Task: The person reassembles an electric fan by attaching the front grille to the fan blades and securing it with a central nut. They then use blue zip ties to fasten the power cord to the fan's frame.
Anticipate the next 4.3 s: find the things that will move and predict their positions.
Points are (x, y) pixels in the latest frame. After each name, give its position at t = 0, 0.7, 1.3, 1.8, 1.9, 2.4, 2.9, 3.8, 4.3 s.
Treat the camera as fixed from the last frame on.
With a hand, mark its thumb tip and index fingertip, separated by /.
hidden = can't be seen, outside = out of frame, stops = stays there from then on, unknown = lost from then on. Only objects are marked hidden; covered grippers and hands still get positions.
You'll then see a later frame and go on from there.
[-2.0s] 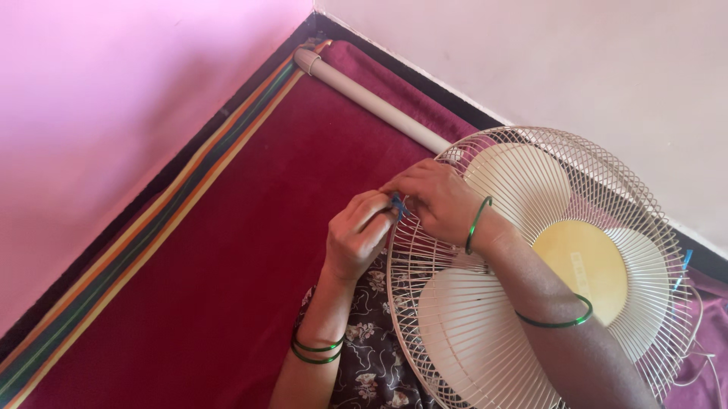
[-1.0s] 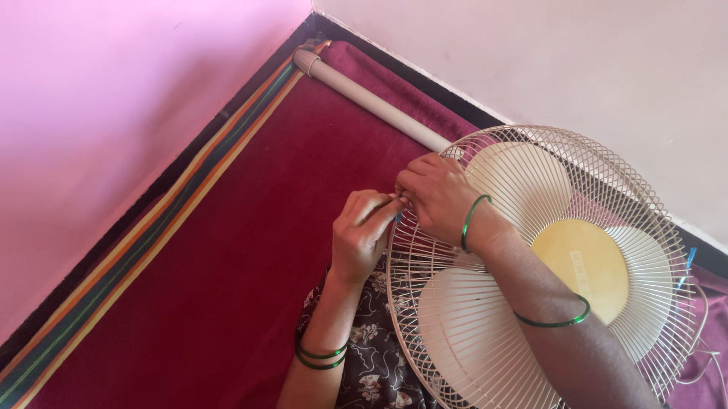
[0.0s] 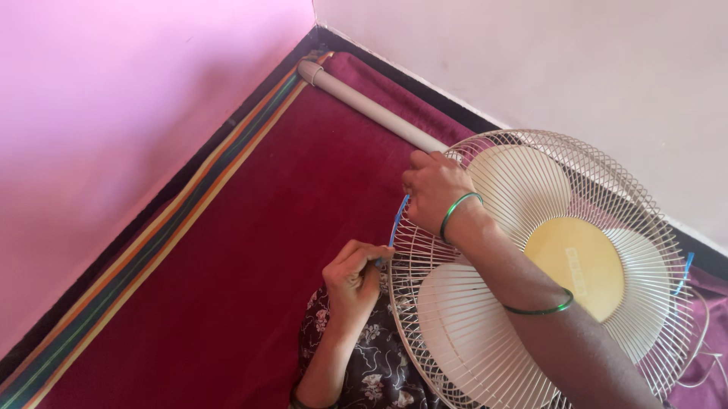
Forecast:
white electric fan with wire grille: (549, 270) (562, 281) (555, 283) (548, 270) (550, 270) (550, 277) (551, 273) (554, 279) (545, 278)
blue tie strip: (398, 218) (405, 210) (392, 210) (394, 200) (395, 203) (387, 205) (392, 200) stops
left hand: (370, 262)/(389, 251) (410, 238)/(406, 206) (389, 225)/(382, 199) (388, 216)/(383, 193) (389, 215)/(385, 191) (387, 211)/(382, 194) (387, 214)/(390, 191) (389, 203)/(387, 194) (384, 195)/(382, 196)
right hand: (415, 191)/(410, 193) (411, 191)/(403, 145) (448, 222)/(448, 184) (446, 216)/(444, 182) (445, 216)/(442, 183) (439, 223)/(440, 190) (401, 187)/(409, 173) (394, 183)/(400, 181) (505, 153)/(513, 126)

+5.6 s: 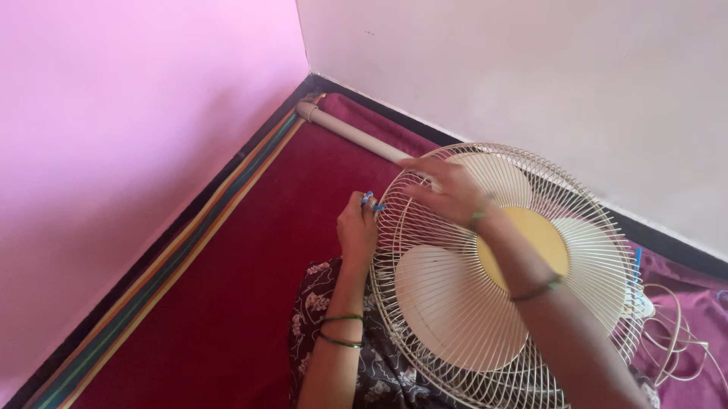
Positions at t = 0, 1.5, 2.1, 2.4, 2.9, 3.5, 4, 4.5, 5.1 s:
blue tie strip: (373, 203) (377, 208) (379, 206) (377, 202) (385, 197) (391, 192) (361, 213) stops
left hand: (369, 199)/(368, 202) (372, 209)/(367, 217) (367, 209)/(363, 218) (358, 205)/(350, 195) (365, 201)/(381, 196) (379, 208)/(387, 198) (444, 236)/(428, 202) (492, 280)/(476, 231) (498, 285)/(481, 239)
right hand: (408, 191)/(404, 163) (389, 183)/(393, 170) (390, 178)/(394, 169) (387, 175)/(391, 170) (397, 166)/(395, 156) (399, 172)/(397, 161) (417, 231)/(417, 192) (542, 283)/(547, 252) outside

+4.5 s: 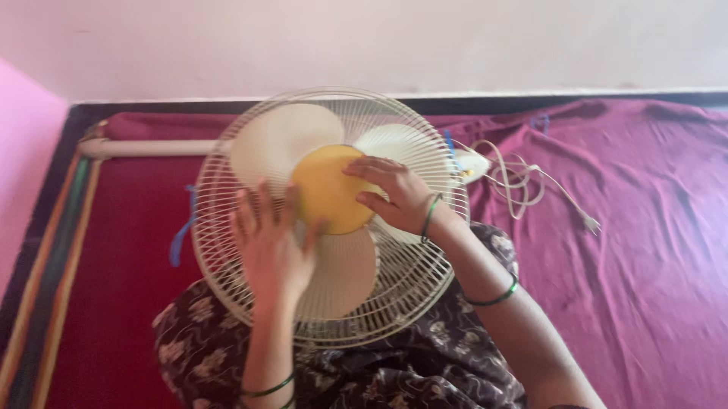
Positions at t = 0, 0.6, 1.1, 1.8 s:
right hand: (358, 194)/(345, 166) (547, 240)/(560, 222) (474, 286)/(489, 264) (498, 183)/(495, 169)

